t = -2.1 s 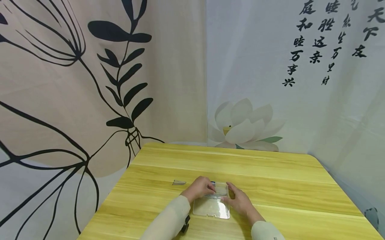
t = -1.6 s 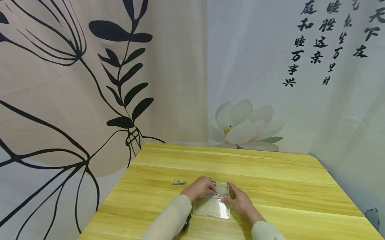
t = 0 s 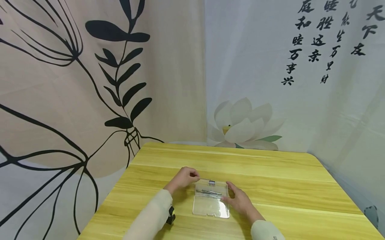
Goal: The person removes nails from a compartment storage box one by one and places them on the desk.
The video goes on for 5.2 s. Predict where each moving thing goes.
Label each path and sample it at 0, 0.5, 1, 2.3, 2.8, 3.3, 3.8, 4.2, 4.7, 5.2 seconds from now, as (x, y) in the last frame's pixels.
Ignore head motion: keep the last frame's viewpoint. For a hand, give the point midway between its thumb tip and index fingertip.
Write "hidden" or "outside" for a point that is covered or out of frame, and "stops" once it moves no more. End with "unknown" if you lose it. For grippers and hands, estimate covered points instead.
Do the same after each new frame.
thin silver nail: (205, 179) (193, 177) (179, 180) (178, 185) stops
left hand: (196, 179) (183, 176) (171, 180) (170, 184) (170, 185) (174, 180) (186, 178) (197, 181) (206, 187) (207, 190)

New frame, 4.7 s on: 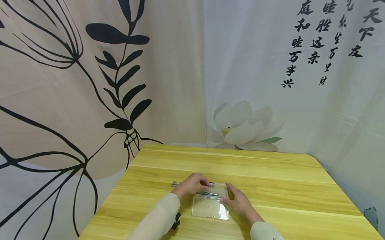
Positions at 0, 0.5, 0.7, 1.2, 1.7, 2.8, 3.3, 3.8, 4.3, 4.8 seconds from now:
thin silver nail: hidden hidden hidden hidden hidden (214, 194) (214, 187) (202, 184) (182, 188) (179, 190)
left hand: (205, 188) (207, 191) (207, 193) (208, 194) (208, 194) (208, 194) (206, 186) (193, 183) (179, 187) (177, 189)

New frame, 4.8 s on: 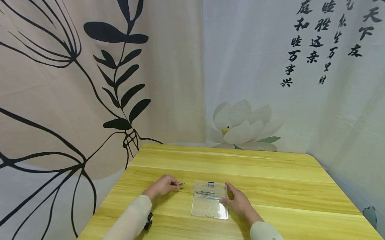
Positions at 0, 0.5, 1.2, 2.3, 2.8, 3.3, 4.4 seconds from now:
left hand: (176, 188) (173, 190) (173, 185) (190, 179) (198, 183) (203, 187) (207, 193)

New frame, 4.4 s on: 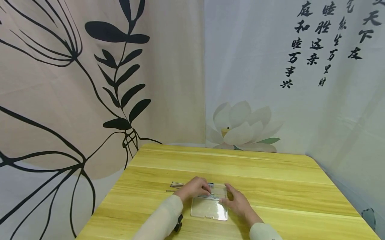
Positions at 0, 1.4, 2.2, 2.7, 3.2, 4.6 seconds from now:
thin silver nail: hidden (213, 195) (209, 188) (204, 182) (195, 178) (177, 186)
left hand: (207, 194) (206, 193) (201, 185) (195, 181) (187, 177) (169, 185)

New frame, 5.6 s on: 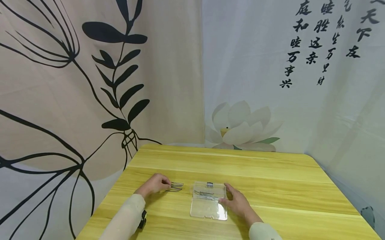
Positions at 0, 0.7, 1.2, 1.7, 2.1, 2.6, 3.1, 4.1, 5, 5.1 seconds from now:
left hand: (167, 187) (173, 182) (184, 180) (194, 182) (201, 187) (206, 191) stops

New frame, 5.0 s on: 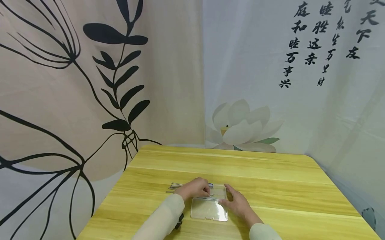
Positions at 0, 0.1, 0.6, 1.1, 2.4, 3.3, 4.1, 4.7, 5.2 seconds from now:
thin silver nail: (213, 195) (213, 195) (210, 189) (203, 184) (179, 185) (177, 189) (176, 189) hidden hidden
left hand: (206, 196) (206, 195) (203, 187) (195, 182) (173, 185) (170, 189) (179, 183) (191, 186) (196, 190)

